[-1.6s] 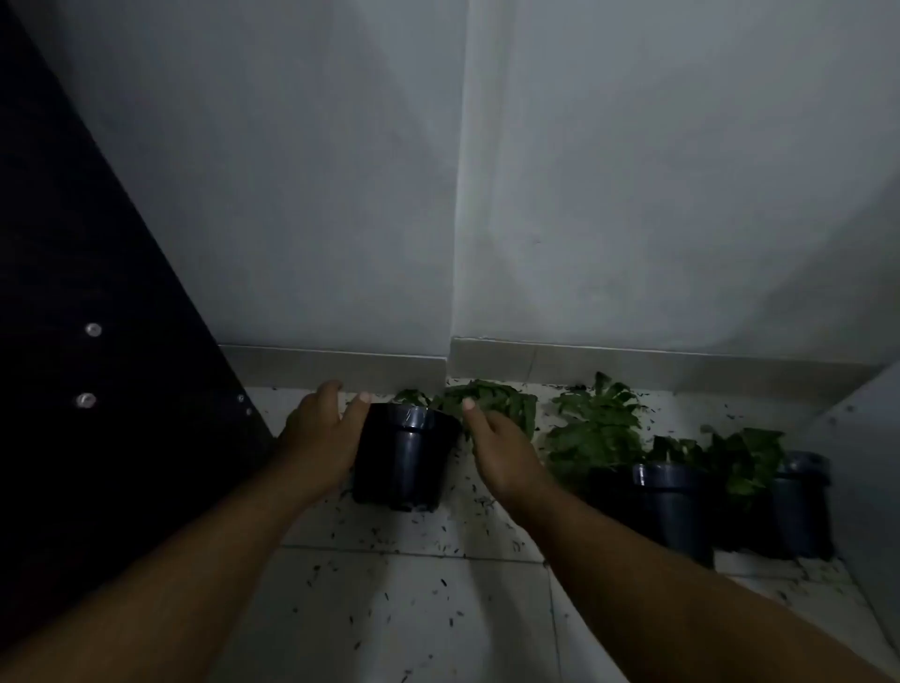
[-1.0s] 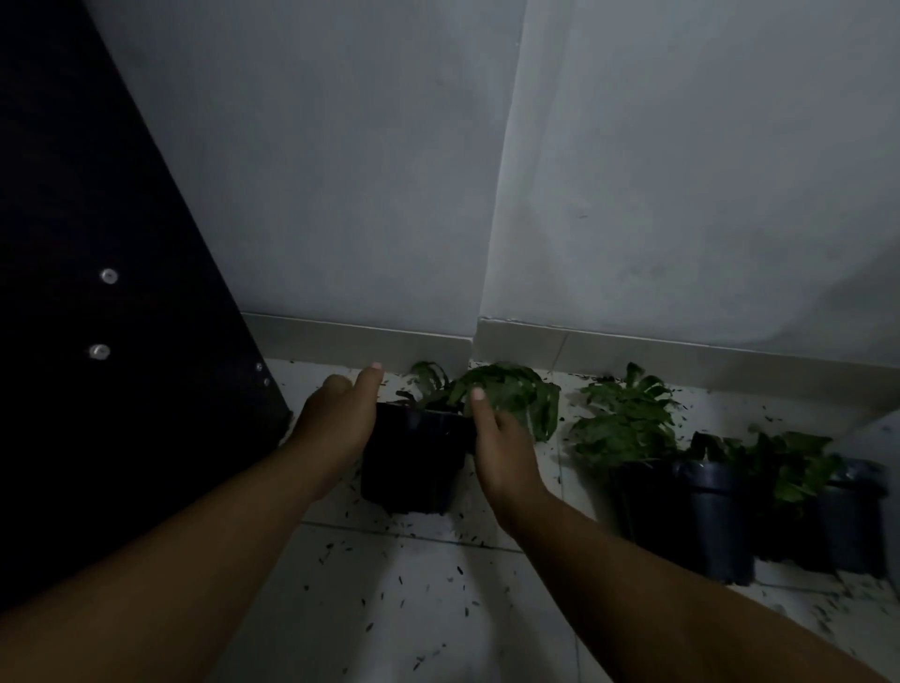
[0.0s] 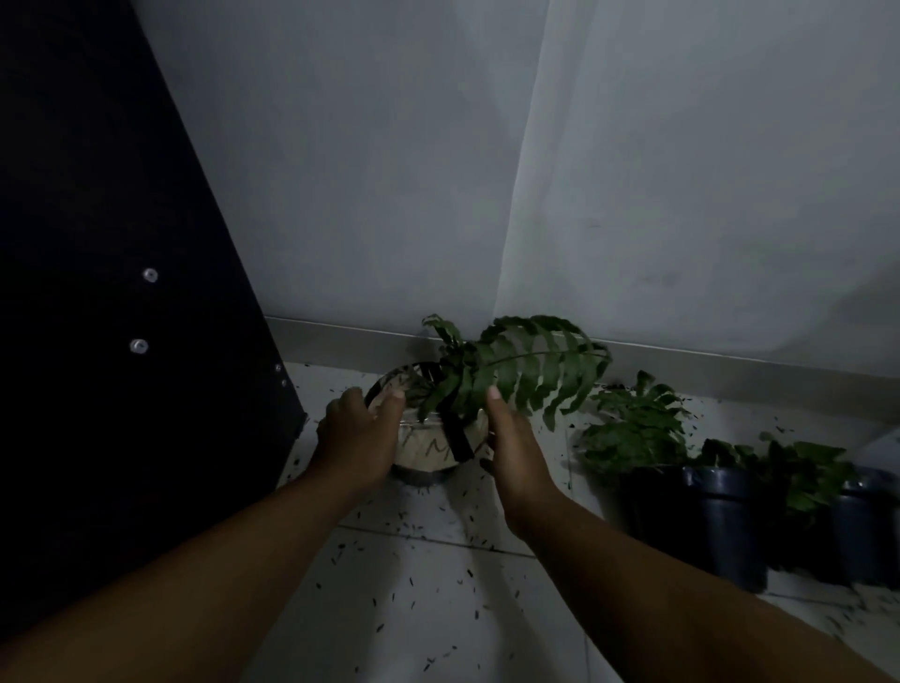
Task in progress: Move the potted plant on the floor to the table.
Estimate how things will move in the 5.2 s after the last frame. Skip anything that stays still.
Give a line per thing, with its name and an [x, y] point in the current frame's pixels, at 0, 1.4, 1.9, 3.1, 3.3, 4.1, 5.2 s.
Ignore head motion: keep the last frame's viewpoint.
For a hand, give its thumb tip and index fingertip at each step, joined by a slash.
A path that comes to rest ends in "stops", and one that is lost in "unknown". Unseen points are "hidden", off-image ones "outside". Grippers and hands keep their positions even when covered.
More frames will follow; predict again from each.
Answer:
black pot with bushy fern and plastic cover: [689, 510] [708, 508] [691, 504] [654, 472] [656, 481] [630, 468] [630, 468]
left hand: [399, 382]/[367, 392] [686, 408]/[652, 413] [686, 414]/[640, 420] [649, 426]/[590, 392] [664, 426]/[606, 391] [840, 437]/[794, 427] [879, 423]/[777, 412]
right hand: [494, 374]/[484, 387] [770, 437]/[754, 473] [735, 436]/[734, 460] [762, 404]/[664, 424] [729, 410]/[667, 444] outside outside/[844, 450]

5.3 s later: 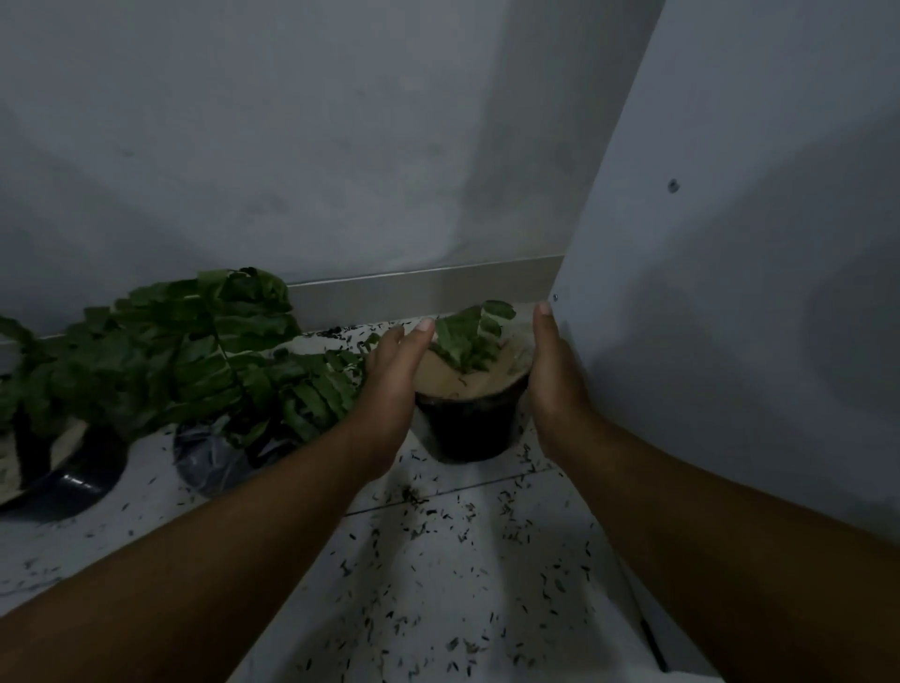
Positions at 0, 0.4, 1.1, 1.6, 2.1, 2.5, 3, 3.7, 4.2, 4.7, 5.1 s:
black pot with long fern frond and taped cardboard cover: [42, 451] [42, 451] [42, 451] [42, 451] [42, 451] [21, 452] outside hidden hidden hidden hidden
black pot with small plant and brown cover: [471, 386] [473, 380] [443, 378] stops
left hand: [425, 310]/[412, 313] [429, 325]/[415, 308] [278, 328]/[300, 332] outside outside outside outside unknown
right hand: [542, 301]/[513, 328] [535, 315]/[522, 334] [365, 279]/[367, 304] [36, 345]/[63, 380] outside/[66, 397] outside/[25, 396] outside/[4, 355] unknown

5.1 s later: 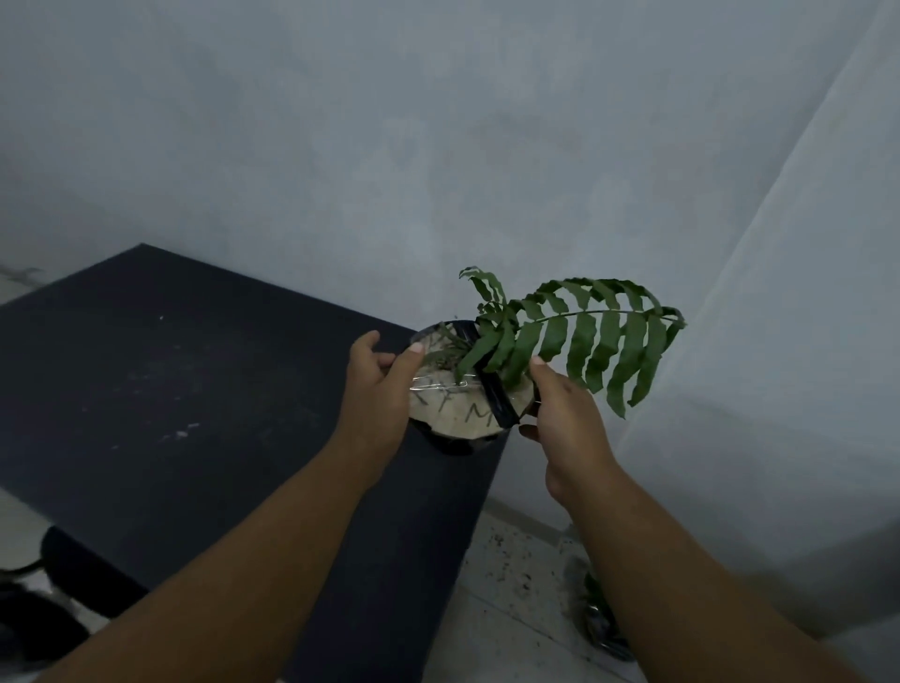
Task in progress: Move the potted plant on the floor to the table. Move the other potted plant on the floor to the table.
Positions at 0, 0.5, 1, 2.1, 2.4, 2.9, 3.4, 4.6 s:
black pot with long fern frond and taped cardboard cover: [468, 382] [396, 335] [351, 314] [313, 298] [315, 294] [317, 290] [317, 290] hidden
left hand: [416, 345]/[380, 327] [346, 308]/[321, 304] [306, 284]/[293, 286] [287, 273]/[279, 279] [289, 270]/[283, 276] [299, 270]/[303, 268] [375, 298]/[383, 294] [704, 472]/[684, 446]
right hand: [531, 360]/[513, 365] [451, 315]/[432, 321] [393, 284]/[381, 300] [339, 283]/[345, 292] [339, 280]/[348, 288] [357, 286]/[347, 291] [441, 322]/[427, 333] [841, 557]/[802, 563]

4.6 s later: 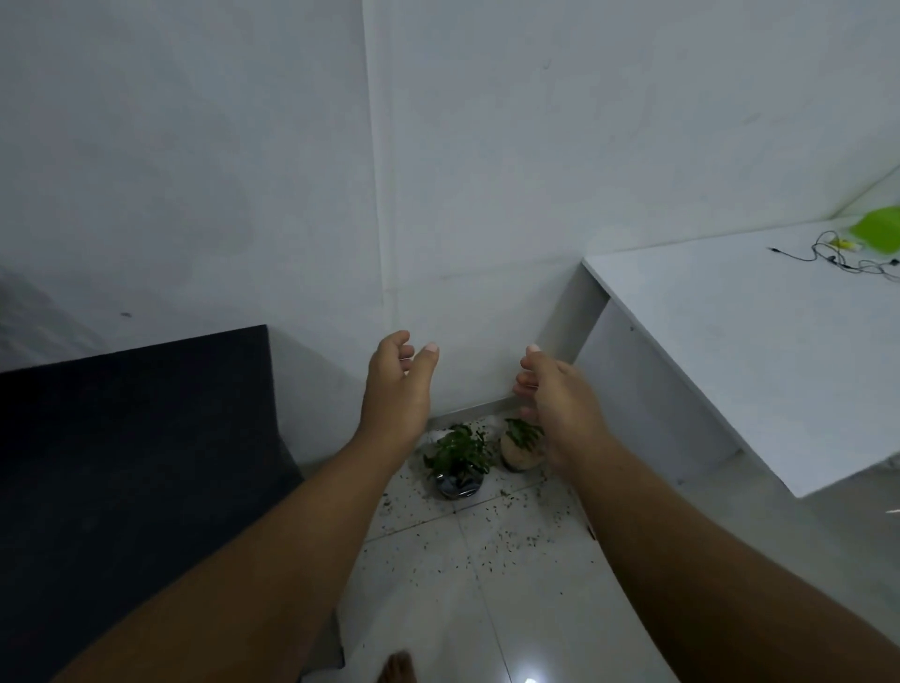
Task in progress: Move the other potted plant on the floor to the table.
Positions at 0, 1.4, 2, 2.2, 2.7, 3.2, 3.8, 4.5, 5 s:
black pot with bushy fern and plastic cover: [458, 468] [458, 468] [458, 468] [458, 468] [462, 471] [469, 469] [490, 416] [517, 324] [417, 341]
left hand: [427, 343]/[408, 328] [466, 378]/[455, 376] [446, 443]/[435, 438] [445, 449]/[423, 447] [450, 453]/[434, 454] [467, 446]/[450, 443] [480, 386]/[466, 388] [505, 262]/[453, 282] [382, 269]/[353, 288]
right hand: [530, 347]/[515, 366] [520, 364]/[515, 384] [492, 431]/[486, 446] [486, 443]/[482, 459] [472, 451]/[473, 453] [477, 442]/[475, 445] [499, 384]/[494, 387] [527, 268]/[510, 288] [425, 251]/[412, 280]

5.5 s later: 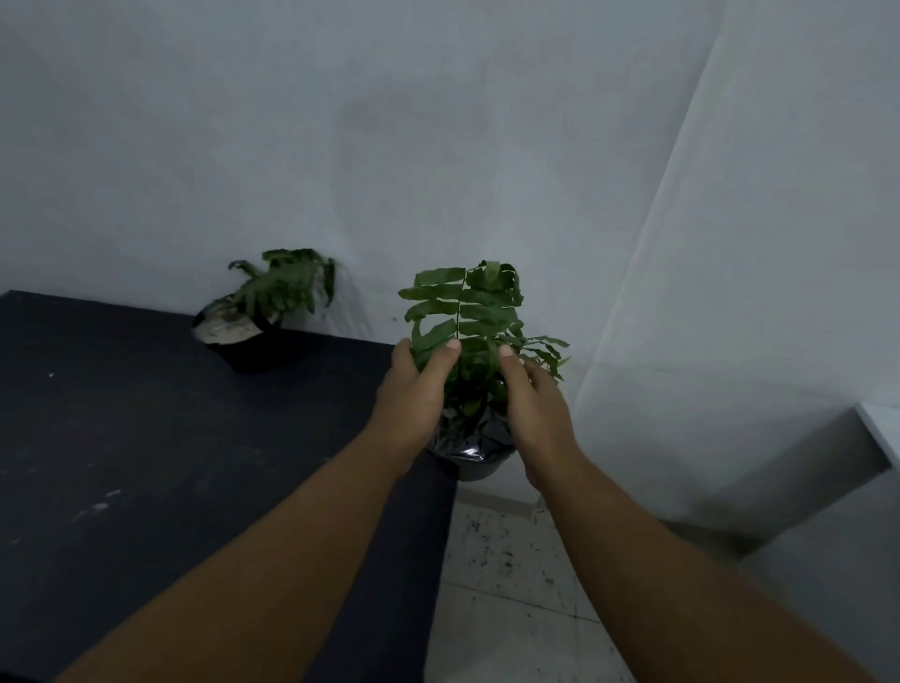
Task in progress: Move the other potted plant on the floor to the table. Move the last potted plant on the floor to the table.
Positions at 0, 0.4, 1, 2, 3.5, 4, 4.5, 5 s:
black pot with bushy fern and plastic cover: [472, 411] [415, 390] [372, 370] [366, 360] [322, 318] stops
left hand: [458, 338]/[438, 333] [382, 314]/[364, 312] [322, 297]/[310, 286] [303, 288]/[296, 280] [592, 449]/[529, 388] [792, 505]/[691, 429] outside/[803, 436] [848, 458]/[775, 416]
right hand: [507, 338]/[509, 350] [422, 312]/[429, 325] [355, 303]/[364, 311] [327, 293]/[354, 304] [652, 461]/[634, 452] [860, 528]/[823, 513] outside [899, 475]/[868, 475]

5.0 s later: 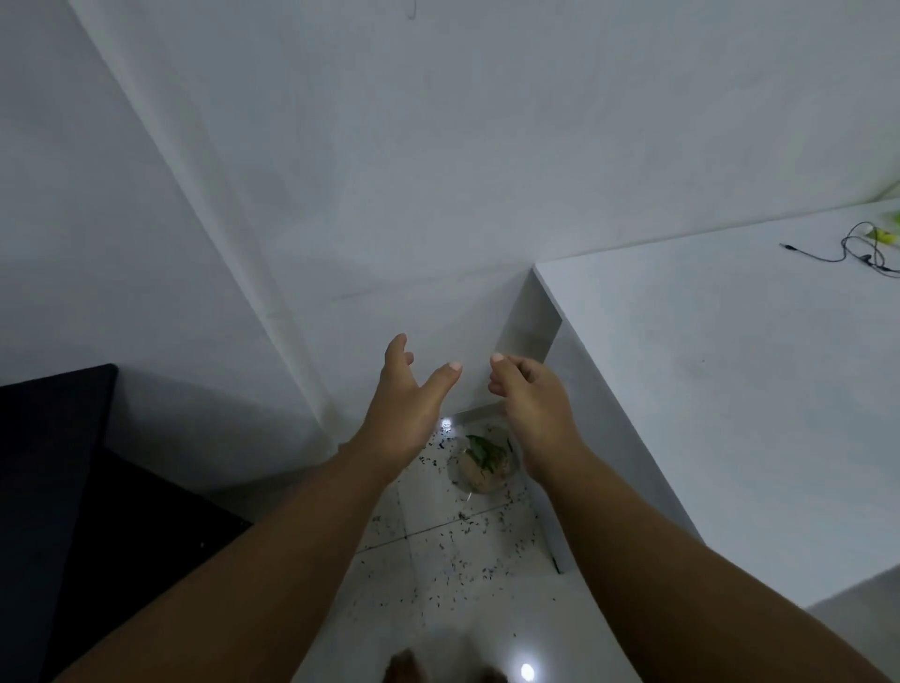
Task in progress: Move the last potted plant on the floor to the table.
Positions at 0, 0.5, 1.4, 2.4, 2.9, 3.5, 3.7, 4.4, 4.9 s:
black pot with small plant and brown cover: [484, 462] [484, 462] [484, 462] [478, 473] [459, 444] [438, 377] [419, 364] [171, 461] outside
left hand: [450, 358]/[401, 330] [459, 344]/[421, 324] [465, 440]/[445, 423] [469, 455]/[453, 451] [448, 421]/[426, 418] [413, 334]/[370, 338] [379, 312]/[335, 321] [23, 396]/[42, 387] outside
right hand: [499, 355]/[490, 358] [498, 354]/[489, 357] [492, 440]/[488, 445] [483, 449]/[494, 451] [461, 416]/[469, 420] [443, 331]/[456, 347] [422, 304]/[437, 326] [174, 365]/[240, 380] outside

